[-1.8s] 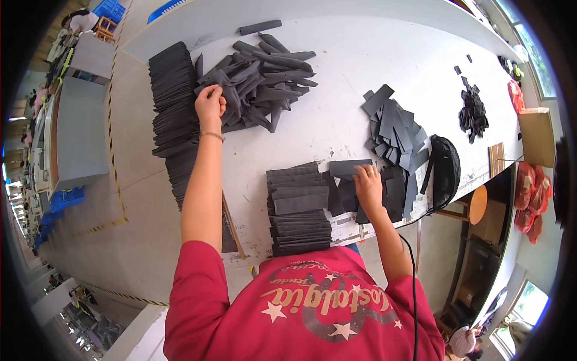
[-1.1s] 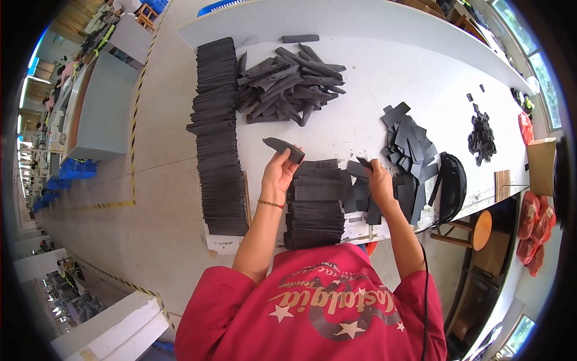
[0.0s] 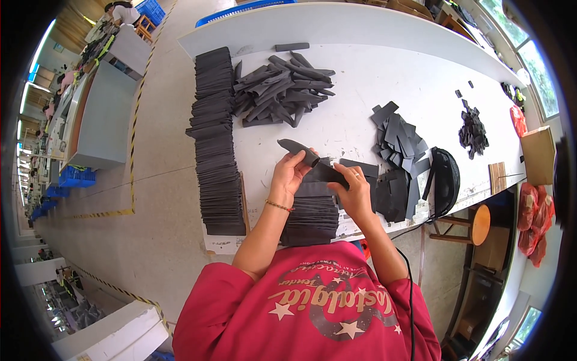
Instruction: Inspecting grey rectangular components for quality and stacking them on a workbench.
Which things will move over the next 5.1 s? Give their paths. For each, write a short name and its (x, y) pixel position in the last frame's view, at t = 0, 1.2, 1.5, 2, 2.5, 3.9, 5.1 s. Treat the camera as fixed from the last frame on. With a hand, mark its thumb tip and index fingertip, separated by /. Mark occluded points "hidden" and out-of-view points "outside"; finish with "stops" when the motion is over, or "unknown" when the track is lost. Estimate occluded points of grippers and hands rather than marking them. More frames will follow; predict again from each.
grey fabric sleeve: (298, 152) (285, 152) (273, 148) (272, 147) (285, 154) (285, 157) (304, 158)
dark flat insert strip: (332, 174) (319, 172) (318, 170) (316, 164) hidden hidden hidden
left hand: (303, 151)/(304, 150) (307, 152)/(317, 149) (293, 145)/(305, 144) (293, 143)/(304, 139) (282, 136)/(294, 131) (294, 147)/(309, 141) (276, 144)/(281, 142)
right hand: (332, 184)/(335, 175) (321, 182)/(322, 171) (325, 191)/(329, 179) (322, 183)/(333, 158) (328, 178)/(330, 175) (318, 175)/(322, 172) (338, 163)/(341, 163)

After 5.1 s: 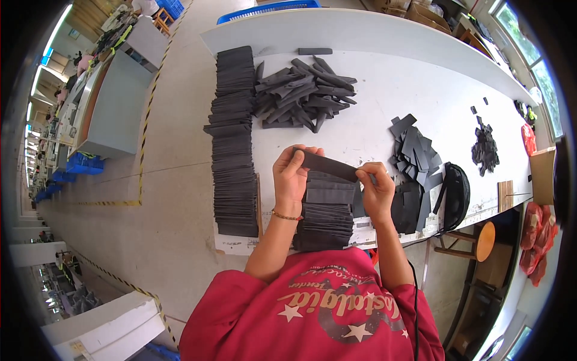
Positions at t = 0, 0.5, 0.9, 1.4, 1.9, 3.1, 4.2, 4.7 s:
grey fabric sleeve: (328, 166) (330, 182) (328, 194) (327, 189) stops
grey fabric sleeve: hidden hidden hidden hidden hidden (330, 157) (307, 153) (312, 155)
dark flat insert strip: hidden hidden hidden hidden (362, 183) (358, 162) (339, 175) (342, 171)
left hand: (300, 150)/(305, 148) (308, 165)/(309, 167) (314, 190)/(308, 190) (289, 134)/(287, 135) (280, 74)/(278, 75) (319, 156)/(319, 157) (306, 152)/(309, 150) (317, 156)/(322, 152)
right hand: (359, 173)/(362, 173) (355, 182)/(357, 182) (350, 193)/(353, 194) (365, 187)/(371, 179) (367, 192)/(372, 177) (342, 164)/(345, 162) (344, 188)/(346, 172) (343, 181)/(346, 163)

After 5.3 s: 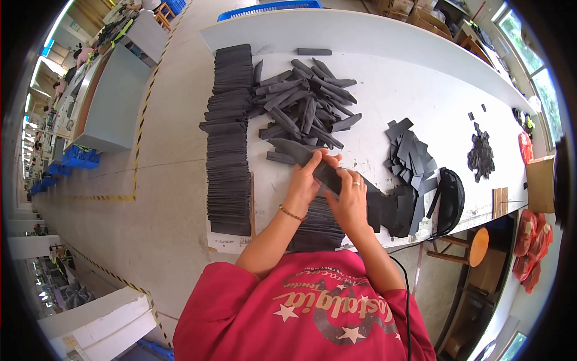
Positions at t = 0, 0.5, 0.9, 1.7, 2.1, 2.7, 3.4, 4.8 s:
grey fabric sleeve: (296, 152) (296, 158) (305, 159) (309, 162) (311, 163) (323, 174) (321, 192) (321, 192)
grey fabric sleeve: (283, 159) (283, 159) (283, 159) (283, 159) (283, 159) (283, 159) (283, 159) (297, 161)
left hand: (320, 153)/(326, 152) (320, 158)/(330, 156) (311, 150)/(322, 147) (317, 153)/(330, 149) (314, 153)/(328, 147) (297, 160)/(298, 154) (279, 160)/(281, 166) (297, 152)/(301, 152)
right hand: (331, 190)/(339, 170) (333, 192)/(337, 184) (338, 185)/(341, 181) (335, 183)/(339, 180) (349, 173)/(346, 176) (347, 175)/(349, 176) (364, 199)/(368, 199) (340, 201)/(347, 190)

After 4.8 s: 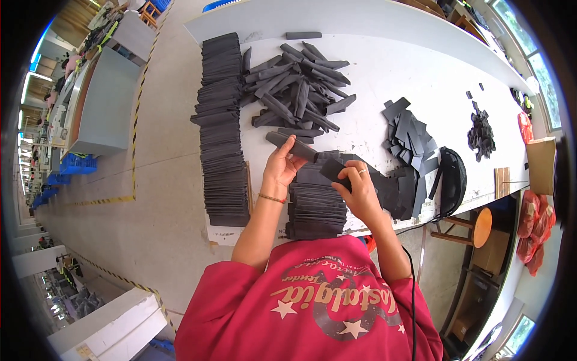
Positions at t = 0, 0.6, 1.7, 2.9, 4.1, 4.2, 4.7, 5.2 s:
grey fabric sleeve: (291, 147) (301, 145) (292, 143) (301, 151) (277, 136) (286, 136) (312, 154) (321, 164)
dark flat insert strip: (336, 172) (338, 166) (325, 167) hidden hidden hidden hidden hidden
left hand: (290, 138)/(295, 138) (304, 142)/(306, 136) (312, 144)/(324, 145) (307, 144)/(322, 142) (272, 126)/(287, 121) (278, 125)/(295, 121) (287, 140)/(294, 134) (292, 149)/(296, 148)
right hand: (338, 186)/(345, 175) (339, 177)/(342, 161) (326, 177)/(331, 166) (330, 172)/(333, 169) (340, 167)/(345, 162) (334, 165)/(339, 160) (343, 166)/(344, 163) (346, 162)/(347, 165)

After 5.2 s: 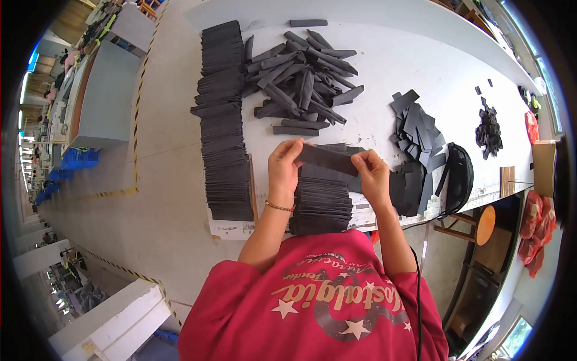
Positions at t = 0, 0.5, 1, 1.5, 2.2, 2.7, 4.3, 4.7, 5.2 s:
grey fabric sleeve: (327, 160) (328, 175) (328, 175) (328, 175) (328, 175) (328, 175) hidden hidden hidden
grey fabric sleeve: hidden hidden (291, 97) (301, 125) (311, 139) (314, 138) (295, 140) (311, 144) (311, 146)
dark flat insert strip: hidden hidden (358, 162) (376, 161) (349, 163) (348, 157) (335, 164) hidden hidden
left hand: (298, 143)/(301, 143) (268, 108)/(271, 112) (288, 99)/(286, 101) (298, 125)/(301, 128) (314, 145)/(317, 139) (324, 148)/(324, 133) (328, 142)/(338, 138) (316, 132)/(332, 128) (320, 137)/(337, 133)
right hand: (354, 158)/(354, 161) (368, 176)/(373, 177) (355, 169)/(363, 169) (376, 164)/(383, 155) (349, 174)/(352, 156) (351, 169)/(354, 151) (343, 177)/(350, 164) (347, 174)/(350, 170) (344, 168)/(346, 165)

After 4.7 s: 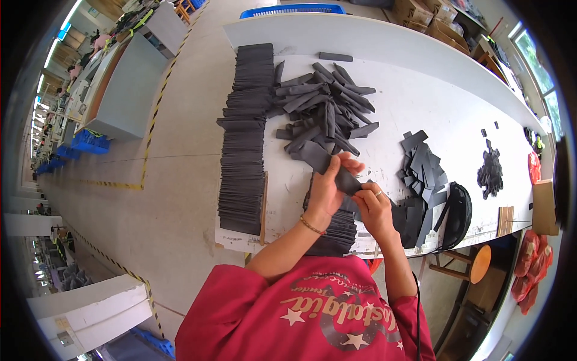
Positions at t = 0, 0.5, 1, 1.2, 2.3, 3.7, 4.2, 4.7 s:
grey fabric sleeve: (328, 167) (328, 169) (327, 167) (330, 171) (336, 201) stops
dark flat insert strip: hidden hidden hidden hidden (370, 211) (387, 188) (346, 177) (361, 182)
left hand: (334, 157)/(348, 155) (337, 162)/(352, 161) (329, 155)/(345, 149) (327, 155)/(342, 149) (299, 136)/(293, 132) (321, 158)/(321, 152) (327, 163)/(325, 156) (319, 154)/(322, 151)
right hand: (356, 198)/(360, 195) (354, 193)/(357, 190) (355, 188)/(356, 188) (356, 179)/(360, 181) (369, 217)/(376, 207) (381, 184)/(383, 187) (340, 187)/(355, 172) (357, 193)/(364, 173)

